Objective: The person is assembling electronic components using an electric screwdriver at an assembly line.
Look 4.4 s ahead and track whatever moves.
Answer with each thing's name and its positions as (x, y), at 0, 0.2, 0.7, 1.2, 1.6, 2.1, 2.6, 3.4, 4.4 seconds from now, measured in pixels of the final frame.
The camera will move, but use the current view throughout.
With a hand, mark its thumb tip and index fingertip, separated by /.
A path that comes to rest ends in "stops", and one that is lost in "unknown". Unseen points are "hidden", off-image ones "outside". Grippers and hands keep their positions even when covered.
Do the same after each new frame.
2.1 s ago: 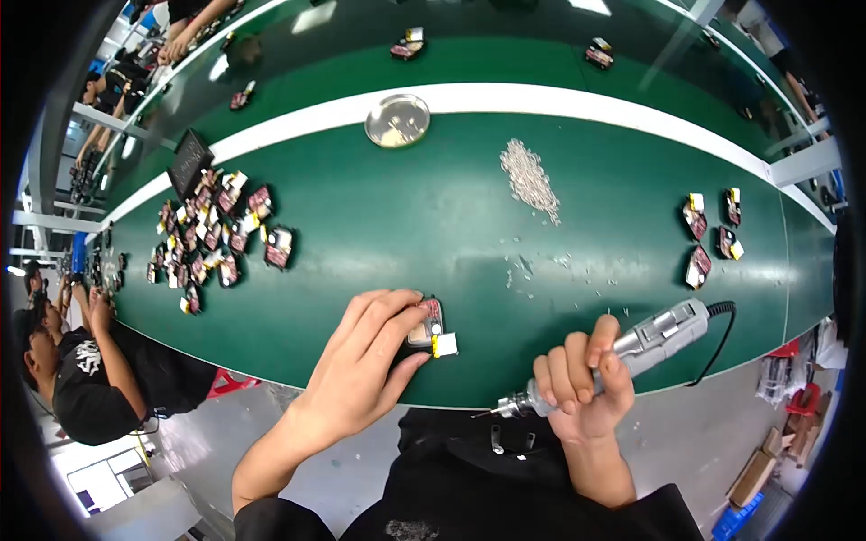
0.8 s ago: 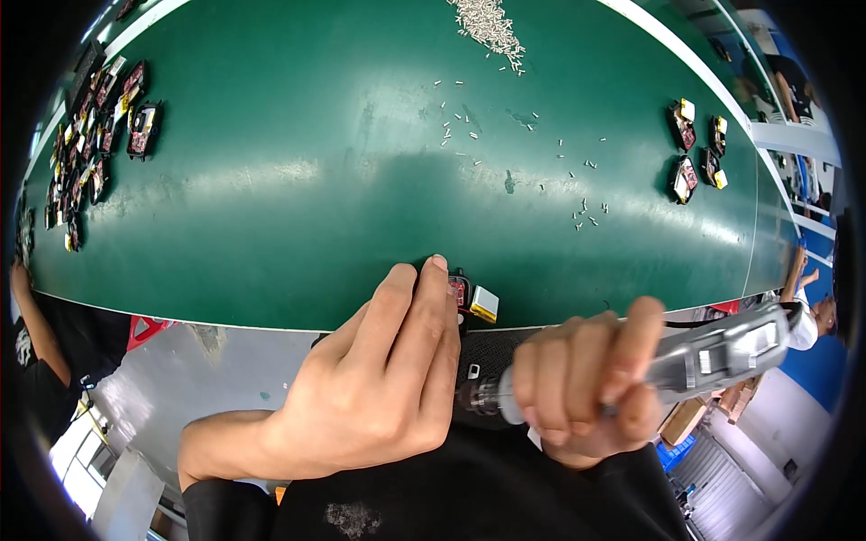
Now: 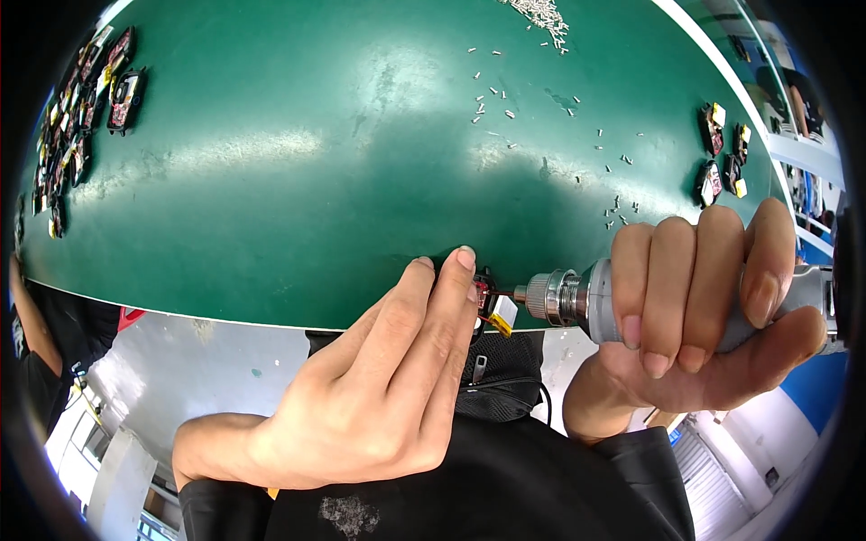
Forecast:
grey electric screwdriver: (697, 300) (697, 289) (743, 406) (758, 366) (693, 311) (695, 307) (711, 318) (724, 358) (717, 351)
black electronic module with battery: (484, 298) (488, 298) (482, 297) (136, 179) hidden hidden hidden hidden hidden
small silver screw: hidden hidden hidden hidden hidden hidden hidden (504, 372) (527, 353)
left hand: (418, 321)/(450, 287) (421, 324)/(451, 288) (416, 345)/(451, 283) (146, 221)/(110, 159) (272, 160)/(281, 86) (426, 62)/(466, 47) (428, 184)/(406, 207) (494, 360)/(483, 361) (544, 350)/(499, 348)
right hand: (825, 322)/(759, 308) (821, 295)/(757, 292) (677, 491)/(684, 375) (786, 396)/(765, 373) (696, 315)/(669, 311) (689, 314)/(667, 316) (715, 312)/(689, 316) (796, 349)/(782, 354) (783, 340)/(765, 349)

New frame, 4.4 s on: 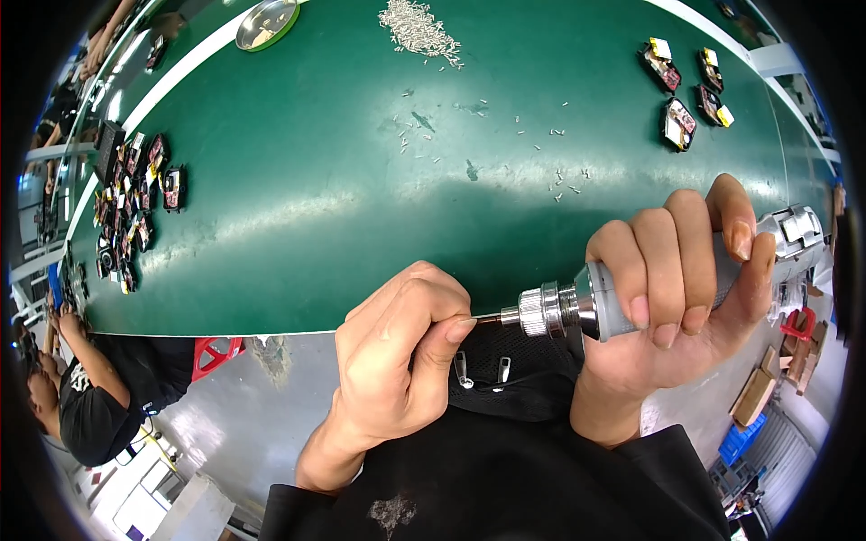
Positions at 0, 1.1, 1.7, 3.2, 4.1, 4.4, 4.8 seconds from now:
grey electric screwdriver: (677, 277) hidden (578, 181) (563, 316) (458, 167) (296, 177) (663, 282)
black electronic module with battery: hidden (97, 150) (126, 110) (411, 256) (419, 265) (403, 258) (336, 278)
left hand: (479, 312)/(454, 320) (103, 150)/(90, 157) (132, 128)/(122, 99) (374, 300)/(373, 263) (375, 296)/(380, 260) (368, 300)/(368, 256) (320, 308)/(313, 265)
right hand: (774, 239)/(742, 255) (542, 177)/(531, 190) (572, 168)/(566, 210) (601, 338)/(539, 335) outside/(487, 119) (227, 209)/(350, 178) (740, 444)/(682, 346)

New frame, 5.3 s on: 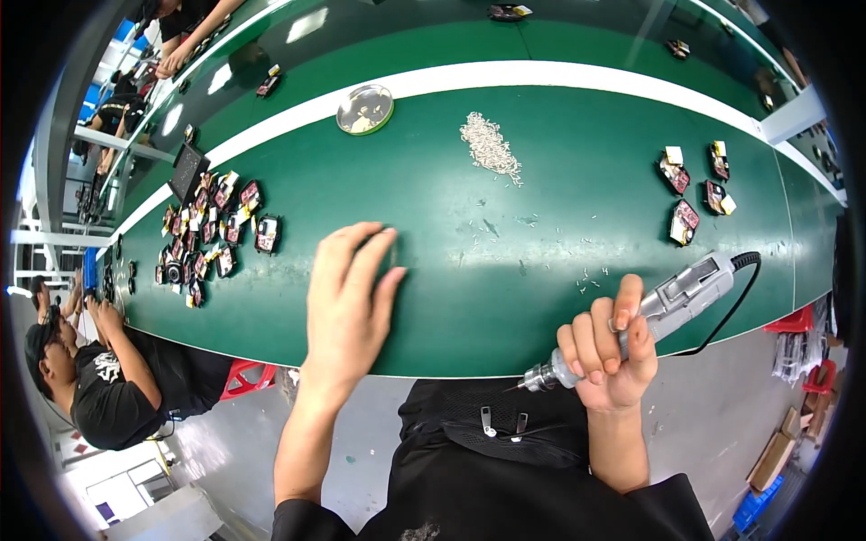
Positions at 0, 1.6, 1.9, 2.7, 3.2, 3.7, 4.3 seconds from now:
grey electric screwdriver: (641, 322) (652, 363) (650, 355) (648, 352) (659, 353) (647, 324) (569, 296)
small silver screw: hidden (490, 395) (490, 394) (499, 389) (515, 380) (500, 364) (424, 359)
left hand: (385, 269)/(387, 232) (481, 389)/(491, 394) (483, 386)/(494, 395) (497, 384)/(499, 391) (507, 374)/(503, 382) (396, 337)/(427, 311) (161, 191)/(153, 192)
right hand: (648, 321)/(625, 324) (735, 324)/(704, 334) (732, 310)/(703, 322) (731, 306)/(703, 318) (725, 321)/(697, 330) (714, 281)/(688, 293) (579, 286)/(567, 289)

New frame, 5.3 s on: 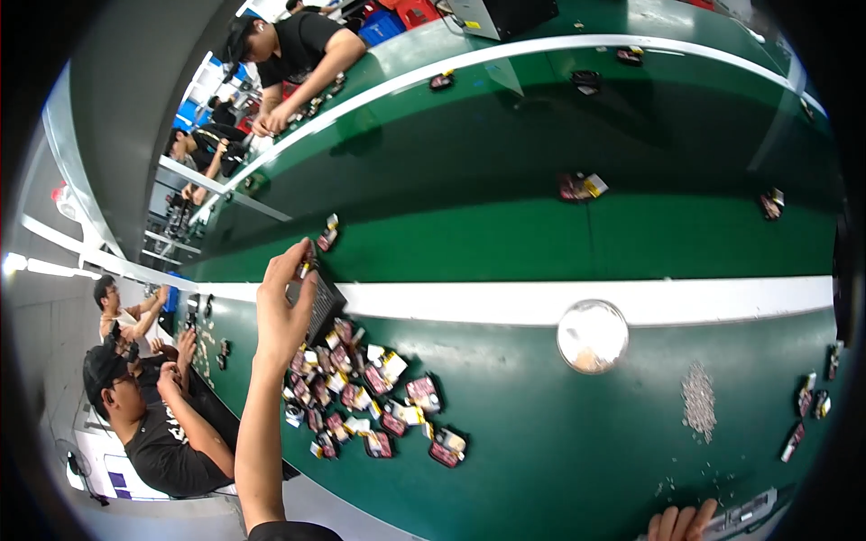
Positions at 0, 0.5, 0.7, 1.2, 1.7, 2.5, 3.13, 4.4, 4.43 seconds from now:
grey electric screwdriver: (717, 522) outside outside outside outside outside hidden (736, 533) (733, 538)
black electronic module with battery: (307, 261) (595, 503) (598, 502) (621, 524) (623, 530) (627, 526) (485, 498) hidden hidden
left hand: (310, 284)/(305, 248) (573, 519)/(597, 502) (581, 512)/(599, 504) outside/(605, 533) outside/(607, 531) outside/(606, 532) (463, 510)/(475, 497) (609, 519)/(608, 525) (608, 532)/(607, 538)
right hand: (699, 536)/(692, 534) outside outside outside unknown

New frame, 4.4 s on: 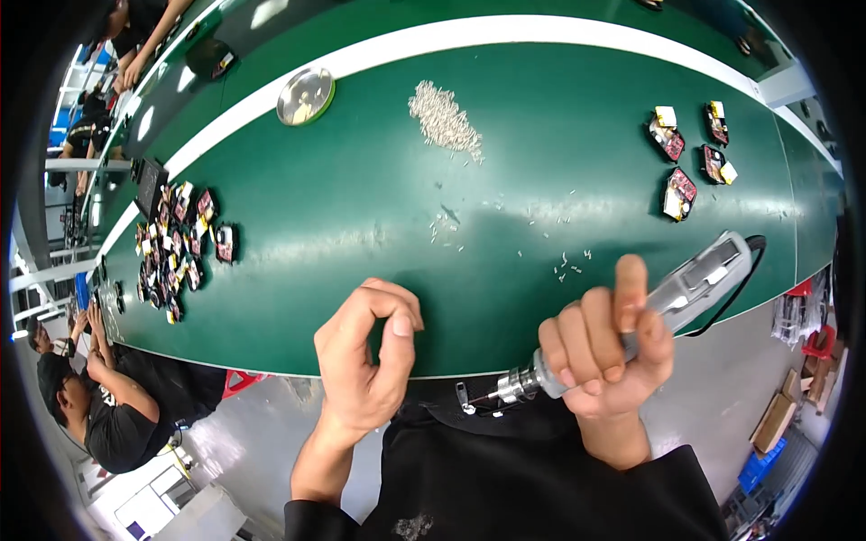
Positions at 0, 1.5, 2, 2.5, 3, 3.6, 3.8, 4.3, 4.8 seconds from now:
grey electric screwdriver: (636, 322) (630, 279) (496, 215) (465, 224) (435, 233) (516, 326) (523, 330) (503, 366) (504, 376)
black electronic module with battery: hidden (122, 174) (122, 174) (121, 173) (141, 126) (349, 253) (345, 253) (399, 301) (416, 312)
small silver screw: hidden (460, 342) (403, 329) (347, 314) (297, 300) (370, 379) (382, 402) (372, 430) hidden
left hand: (406, 313)/(404, 320) (365, 304)/(357, 257) (129, 198)/(125, 196) (126, 182)/(119, 177) (159, 176)/(166, 129) (346, 269)/(350, 225) (342, 263)/(343, 221) (389, 318)/(386, 285) (403, 342)/(401, 308)
right hand: (657, 309)/(631, 318) (683, 237)/(659, 253) (467, 234)/(470, 253) (423, 233)/(443, 244) (419, 239)/(435, 253) (514, 318)/(508, 320) (520, 317)/(513, 324) (474, 372)/(470, 367) (468, 385)/(467, 374)

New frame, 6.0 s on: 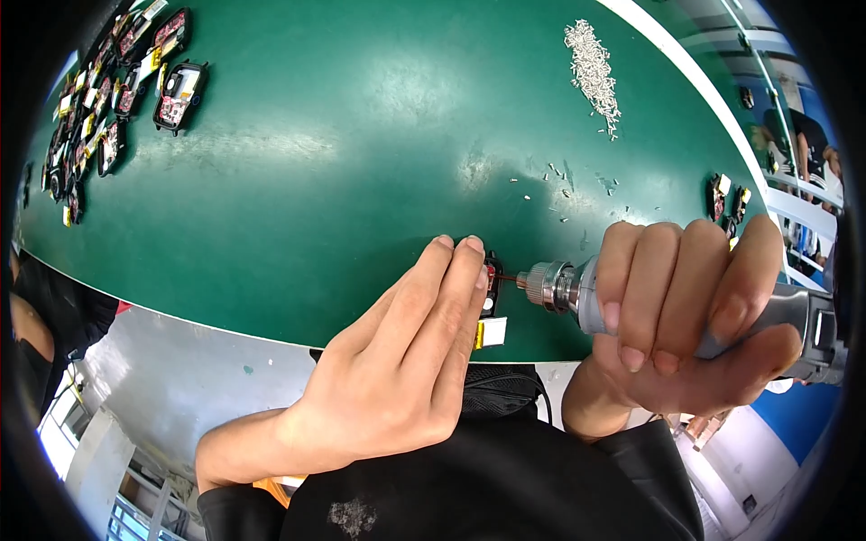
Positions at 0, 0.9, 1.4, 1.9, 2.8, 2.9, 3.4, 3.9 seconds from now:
grey electric screwdriver: (704, 308) (749, 390) (684, 318) (682, 318) (708, 373) (712, 375) (700, 344) (661, 293)
black electronic module with battery: (487, 288) (253, 160) hidden hidden hidden hidden hidden hidden
small silver screw: hidden hidden hidden hidden (501, 377) (504, 373) (530, 359) (450, 330)
left hand: (440, 310)/(452, 272) (233, 209)/(232, 136) (456, 205)/(501, 167) (450, 178)/(474, 165) (491, 370)/(501, 378) (502, 365)/(502, 377) (529, 358)/(513, 356) (110, 49)/(120, 43)
right hand: (804, 342)/(728, 314) (763, 434)/(751, 395) (687, 304)/(667, 312) (679, 309)/(668, 317) (787, 358)/(772, 368) (788, 362)/(771, 370) (776, 321)/(760, 334) (696, 264)/(670, 263)

